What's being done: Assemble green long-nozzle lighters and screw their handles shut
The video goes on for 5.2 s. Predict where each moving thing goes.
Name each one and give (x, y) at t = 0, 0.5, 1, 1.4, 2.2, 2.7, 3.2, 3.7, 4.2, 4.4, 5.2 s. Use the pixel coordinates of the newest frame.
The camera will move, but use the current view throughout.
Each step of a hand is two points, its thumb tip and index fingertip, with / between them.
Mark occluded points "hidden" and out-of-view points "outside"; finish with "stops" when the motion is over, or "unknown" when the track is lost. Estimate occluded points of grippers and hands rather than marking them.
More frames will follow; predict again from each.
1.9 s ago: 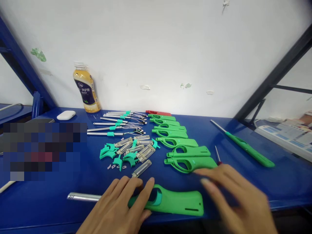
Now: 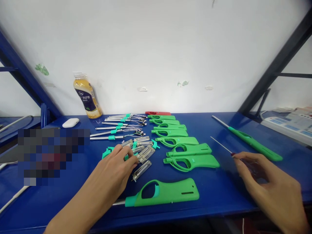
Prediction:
red-handled screwdriver: (233, 154) (241, 160) (266, 178) (254, 177) (254, 177) (251, 172) (239, 168) (241, 166) (222, 161) (225, 161) (213, 168)
left hand: (131, 160)/(135, 165) (140, 159)/(142, 159) (181, 179)/(190, 183) (189, 183)/(199, 186) (192, 184)/(202, 182) (191, 184)/(203, 182) (196, 184)/(206, 176) (196, 181)/(208, 175) (193, 184)/(201, 178) (185, 194)/(191, 182) (176, 197)/(185, 184)

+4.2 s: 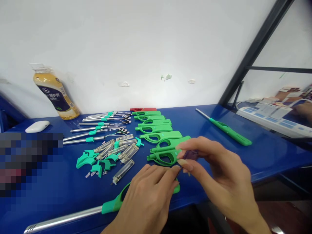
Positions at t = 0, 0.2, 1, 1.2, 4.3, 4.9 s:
green long-nozzle lighter: (129, 198) (129, 197) (127, 199) (127, 199) (215, 128) (210, 128)
red-handled screwdriver: (185, 160) (186, 160) (180, 167) (180, 164) hidden hidden
left hand: (173, 179)/(181, 172) (166, 190)/(172, 177) (157, 195)/(166, 180) (157, 196)/(166, 180) unknown
right hand: (179, 161)/(176, 150) (178, 162)/(174, 145) (182, 163)/(171, 149) (180, 161)/(176, 143) (239, 133)/(237, 149) (203, 149)/(205, 142)

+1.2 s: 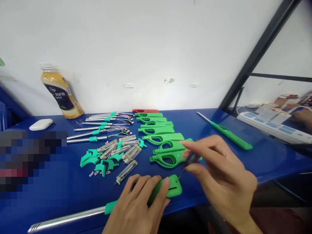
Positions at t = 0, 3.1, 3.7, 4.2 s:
green long-nozzle lighter: (131, 198) (217, 131) (212, 132) (212, 132)
green handle cover half: (173, 157) (173, 157) (173, 157) (173, 175)
green handle base half: (173, 161) (173, 161) (173, 161) (173, 178)
right hand: (186, 162)/(183, 143) (240, 137)/(238, 153) (206, 151)/(207, 145) (187, 174)/(184, 161)

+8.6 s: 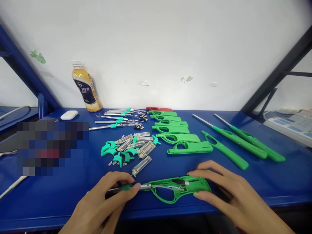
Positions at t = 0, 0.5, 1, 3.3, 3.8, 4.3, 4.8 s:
teal plastic trigger: hidden hidden hidden (111, 145) (111, 145) (111, 145) (116, 158)
left hand: (125, 199)/(139, 185) (117, 199)/(143, 189) (119, 196)/(139, 192) unknown
right hand: (196, 191)/(187, 173) (195, 191)/(186, 172) (196, 192)/(189, 175) (193, 190)/(185, 188) stops

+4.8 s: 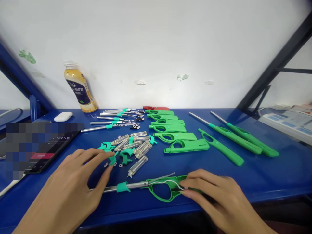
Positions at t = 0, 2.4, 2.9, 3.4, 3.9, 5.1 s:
teal plastic trigger: (112, 159) hidden (169, 192) (168, 190) (168, 189) (172, 189)
right hand: (186, 190)/(180, 189) (186, 190)/(181, 187) (186, 190)/(180, 187) (186, 190)/(180, 187) (185, 187)/(182, 188) (181, 189)/(183, 195)

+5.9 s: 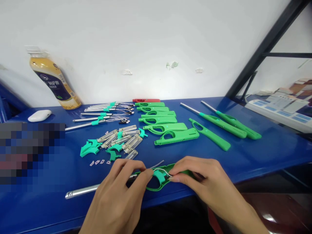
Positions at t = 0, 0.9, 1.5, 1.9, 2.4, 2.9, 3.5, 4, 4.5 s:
left hand: (137, 177)/(152, 170) (141, 175)/(150, 170) (132, 178)/(150, 170) (149, 182)/(155, 172) (149, 182)/(156, 172) (151, 178)/(157, 170) stops

